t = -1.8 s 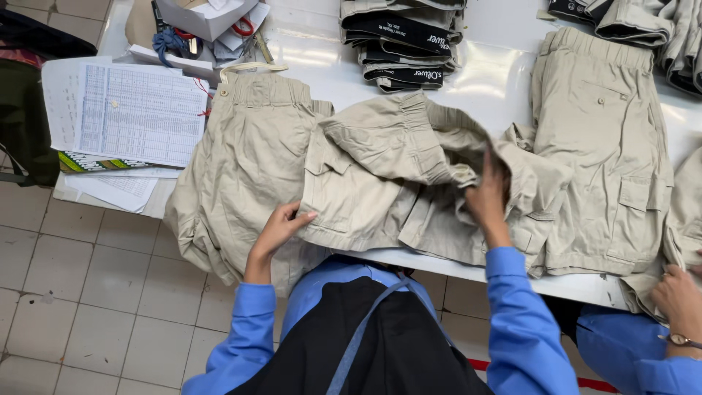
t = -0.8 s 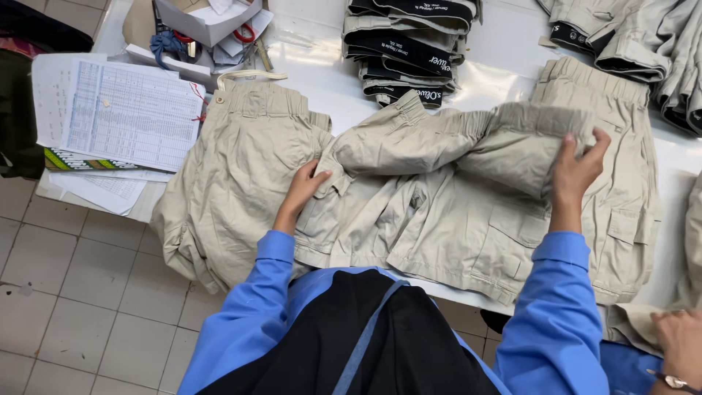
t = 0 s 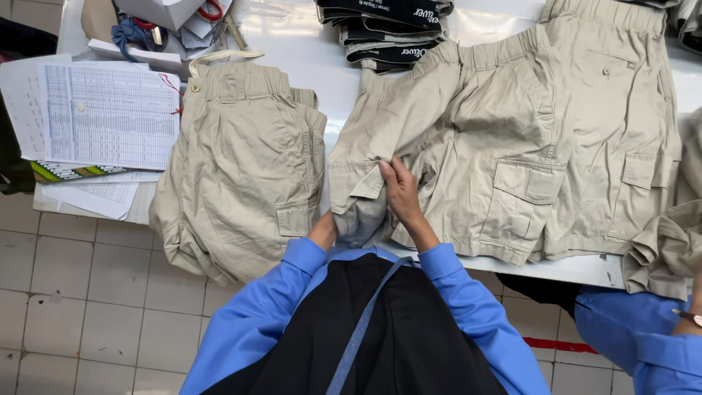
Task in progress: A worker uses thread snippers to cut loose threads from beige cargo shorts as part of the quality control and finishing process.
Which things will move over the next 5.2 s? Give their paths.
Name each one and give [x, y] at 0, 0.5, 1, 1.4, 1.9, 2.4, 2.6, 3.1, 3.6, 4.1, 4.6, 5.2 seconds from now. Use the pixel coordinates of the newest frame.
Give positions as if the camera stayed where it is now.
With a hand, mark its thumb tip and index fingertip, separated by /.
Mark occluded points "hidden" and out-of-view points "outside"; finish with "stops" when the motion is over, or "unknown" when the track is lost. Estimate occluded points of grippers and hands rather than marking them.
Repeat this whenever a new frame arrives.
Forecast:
red thread snippers: hidden hidden hidden hidden hidden hidden hidden hidden [455, 283] [414, 201] [399, 195] [415, 153]
left hand: [355, 212]/[353, 199] [350, 161]/[355, 168] [330, 152]/[326, 151] [397, 180]/[409, 164] [405, 180]/[407, 175] [397, 184]/[396, 181] [392, 184]/[395, 173] [392, 182]/[393, 180] [392, 184]/[392, 182] [400, 177]/[398, 173] [403, 134]/[399, 128] [359, 124]/[353, 117]
right hand: [386, 169]/[381, 156] [428, 160]/[435, 181] [449, 144]/[444, 156] [407, 184]/[413, 182] [401, 191]/[405, 188] [409, 206]/[413, 206] [419, 211]/[428, 214] [391, 283]/[391, 280] [466, 298]/[454, 269] [403, 211]/[397, 193] [397, 207]/[395, 196] [405, 159]/[412, 130]

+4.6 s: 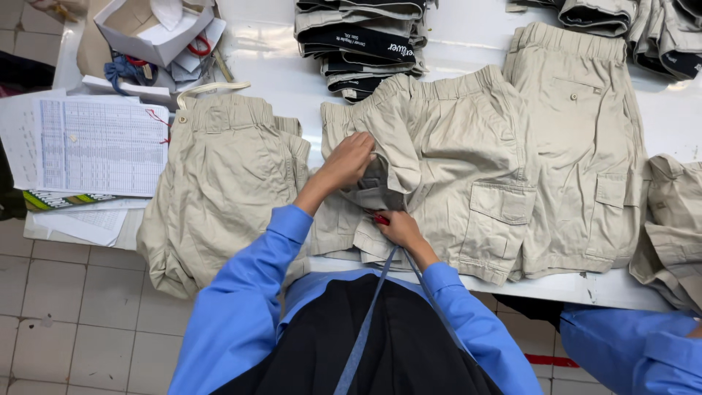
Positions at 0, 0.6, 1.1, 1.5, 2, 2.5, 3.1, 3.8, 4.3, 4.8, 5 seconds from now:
red thread snippers: [378, 218] [387, 181] [367, 171] [384, 156] [407, 167] [418, 168] [407, 220] [408, 218] [421, 211] [440, 198] [435, 220]
left hand: [377, 163]/[373, 157] [334, 155]/[329, 148] [348, 189]/[333, 191] [340, 204]/[340, 202] [381, 208]/[380, 201] [395, 214]/[395, 210] [393, 206]/[392, 210] [385, 204]/[390, 210] [331, 189]/[321, 172] [326, 208]/[333, 210] [331, 234]/[341, 230]
right hand: [377, 230]/[375, 219] [378, 186]/[383, 160] [362, 183]/[367, 176] [378, 164]/[384, 163] [398, 184]/[406, 180] [402, 171]/[404, 171] [398, 224]/[407, 211] [400, 221]/[407, 212] [407, 212]/[422, 197] [425, 208]/[418, 206] [421, 228]/[413, 226]

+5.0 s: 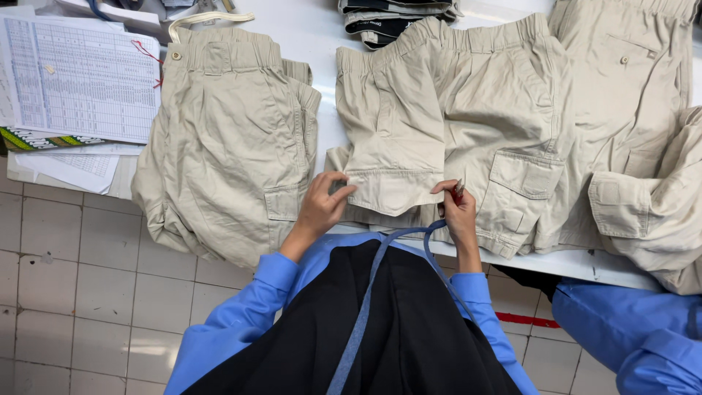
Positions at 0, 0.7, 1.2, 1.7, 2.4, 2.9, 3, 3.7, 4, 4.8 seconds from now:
beige cargo shorts: [448, 132] [446, 129] [445, 129] [455, 138] [459, 145] [456, 152] [457, 149] [459, 145] [456, 145] [470, 153]
red thread snippers: [458, 191] [456, 183] [439, 182] [454, 176] [467, 189] [485, 194] [456, 205] [484, 173] [477, 163] [438, 213]
left hand: [344, 198]/[356, 195] [359, 159]/[359, 147] [327, 144]/[324, 139] [434, 202]/[426, 158] [430, 192]/[435, 182] [430, 195]/[434, 185] [431, 194]/[437, 182] [369, 188]/[351, 176] [419, 221]/[393, 205] [408, 138]/[421, 124]
right hand: [442, 198]/[434, 195] [433, 188]/[430, 182] [413, 182]/[427, 162] [431, 187]/[432, 183] [443, 193]/[450, 190] [471, 190]/[471, 185] [437, 207]/[441, 201] [465, 176]/[466, 182] [458, 165]/[457, 170] [416, 223]/[437, 195]

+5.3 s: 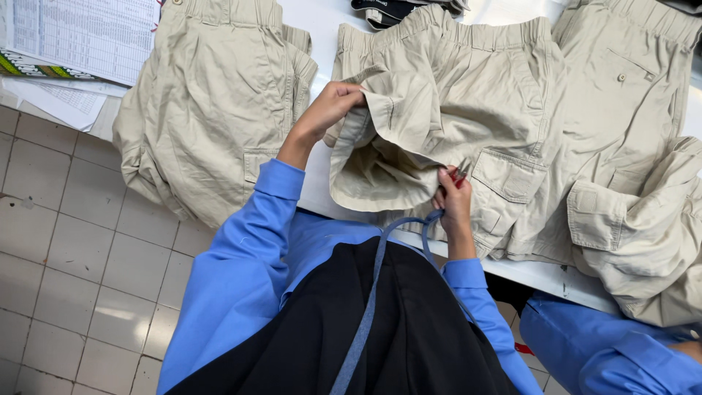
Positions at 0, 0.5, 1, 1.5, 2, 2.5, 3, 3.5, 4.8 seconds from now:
beige cargo shorts: [439, 129] [440, 128] [446, 124] [444, 126] [443, 128] [443, 129] [442, 128] [445, 128] [394, 113]
red thread snippers: [457, 177] [506, 161] [449, 174] [416, 173] [418, 179] [425, 139] [456, 128] [445, 171] [460, 199]
left hand: [368, 102]/[379, 107] [372, 111]/[376, 115] [371, 117]/[383, 116] [367, 134]/[382, 131] [378, 138]/[392, 135] [391, 147]/[379, 132] [385, 159]/[407, 152] [354, 148]/[361, 136] [450, 166]/[443, 165]
right hand: [442, 177]/[443, 178] [487, 163]/[486, 163] [442, 175]/[449, 159] [403, 175]/[414, 163] [407, 176]/[415, 166] [414, 137]/[413, 129] [443, 116]/[440, 115] [417, 182]/[429, 171] [435, 197]/[445, 212]

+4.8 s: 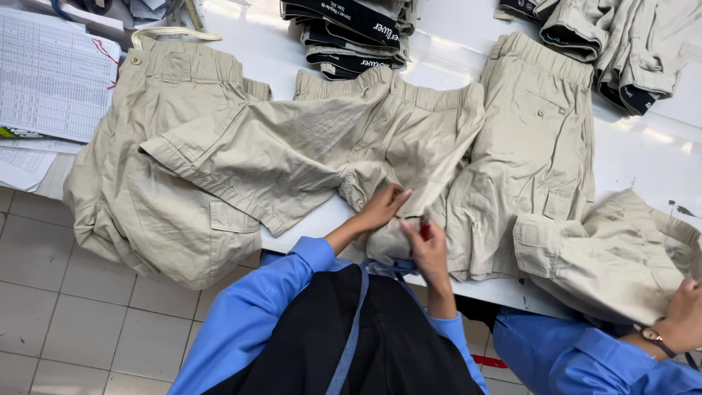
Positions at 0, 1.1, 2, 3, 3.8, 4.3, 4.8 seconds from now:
beige cargo shorts: [356, 154] [356, 158] [357, 157] [342, 159] [344, 161] [348, 158] [341, 156]
red thread snippers: [424, 228] hidden [441, 217] [377, 203] [418, 170] [429, 165] [425, 181]
left hand: [412, 197]/[406, 196] [406, 195]/[405, 196] [369, 174]/[369, 172] [358, 207]/[353, 190] [344, 206]/[342, 193] [383, 229]/[378, 227] [366, 204]/[357, 182]
right hand: [401, 228]/[412, 241] [449, 199]/[432, 186] [416, 222]/[423, 221] [372, 207]/[372, 195] [404, 178]/[405, 180] [417, 169]/[421, 172] [410, 182]/[414, 179]

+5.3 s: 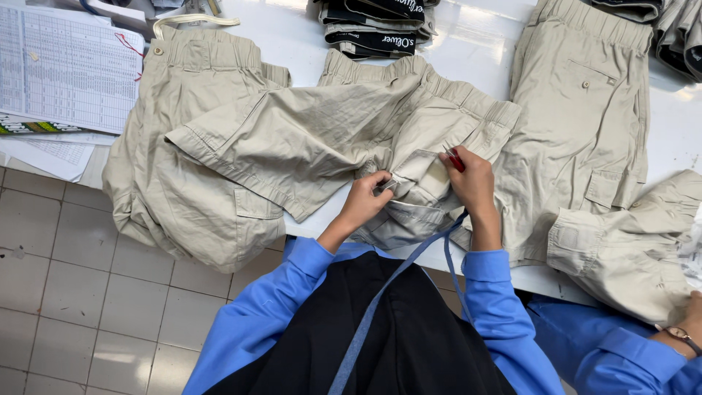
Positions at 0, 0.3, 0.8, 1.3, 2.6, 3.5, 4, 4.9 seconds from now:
beige cargo shorts: [364, 143] [363, 142] [367, 142] [364, 143] [363, 140] [361, 140] [358, 139] [349, 143]
red thread snippers: [454, 159] [503, 157] [412, 196] [410, 193] [477, 179] [512, 146] [425, 207] [435, 195]
left hand: [389, 197]/[394, 188] [393, 201]/[398, 192] [395, 202]/[401, 194] [396, 203]/[400, 194] [424, 228]/[420, 207] [369, 250]/[369, 199] [376, 169]/[392, 162] [387, 185]/[387, 187]
right hand: [443, 163]/[451, 166] [503, 165]/[502, 159] [414, 205]/[419, 203] [411, 201]/[414, 205] [456, 181]/[455, 189] [500, 143]/[501, 154] [396, 206]/[424, 171] [422, 198]/[415, 178]

